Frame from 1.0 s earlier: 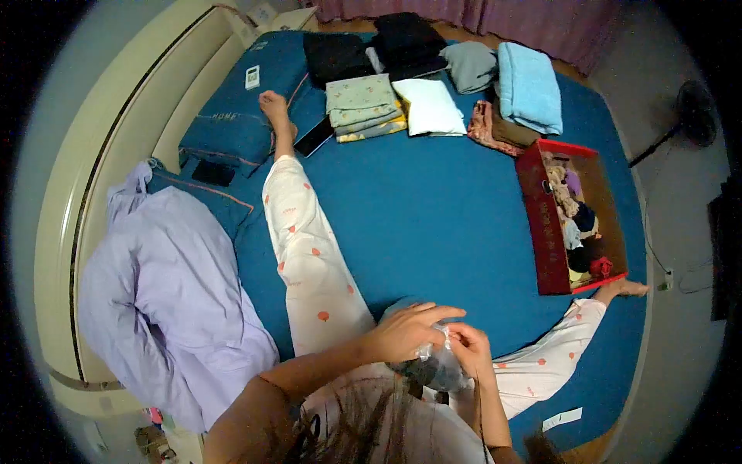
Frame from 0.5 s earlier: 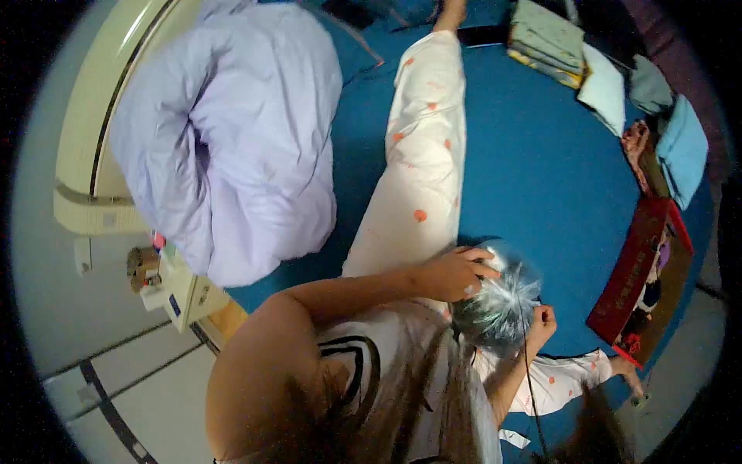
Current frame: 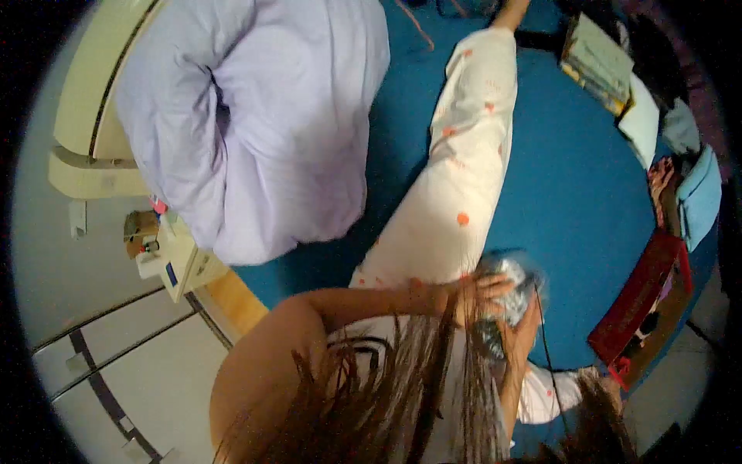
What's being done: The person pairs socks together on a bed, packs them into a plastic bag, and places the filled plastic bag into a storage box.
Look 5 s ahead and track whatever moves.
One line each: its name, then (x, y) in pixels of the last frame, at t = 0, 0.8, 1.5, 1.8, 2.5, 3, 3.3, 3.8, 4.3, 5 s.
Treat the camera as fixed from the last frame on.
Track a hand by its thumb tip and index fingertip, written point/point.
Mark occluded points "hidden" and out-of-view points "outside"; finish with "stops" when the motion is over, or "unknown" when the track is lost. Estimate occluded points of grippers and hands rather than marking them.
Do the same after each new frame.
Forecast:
clear plastic bag of socks: (508, 302) (506, 322) (557, 420) (584, 442) (640, 358) (635, 339) (622, 370) outside (535, 460) (535, 460)
red cardboard storage box: (645, 304) (645, 304) (645, 304) (645, 304) (645, 304) (645, 310) (637, 339) (568, 444) (554, 446) (554, 446)
white paper card: (504, 439) (504, 439) (504, 439) (504, 439) (504, 439) (504, 439) (504, 439) (504, 439) (503, 435) (459, 436)
left hand: (471, 321)/(500, 312) (474, 319)/(502, 319) (432, 362)/(501, 343) (558, 282)/(591, 268) (548, 179)/(549, 176) (570, 283)/(560, 283) (594, 318)/(588, 318) (589, 331)/(574, 335) (581, 337)/(561, 336) (564, 288)/(543, 270)
right hand: (498, 317)/(532, 290) (513, 322)/(526, 309) (548, 446)/(558, 440) outside (647, 390)/(647, 385) (619, 354)/(615, 351) (601, 391)/(599, 387) outside (502, 429)/(497, 433) (455, 435)/(460, 436)

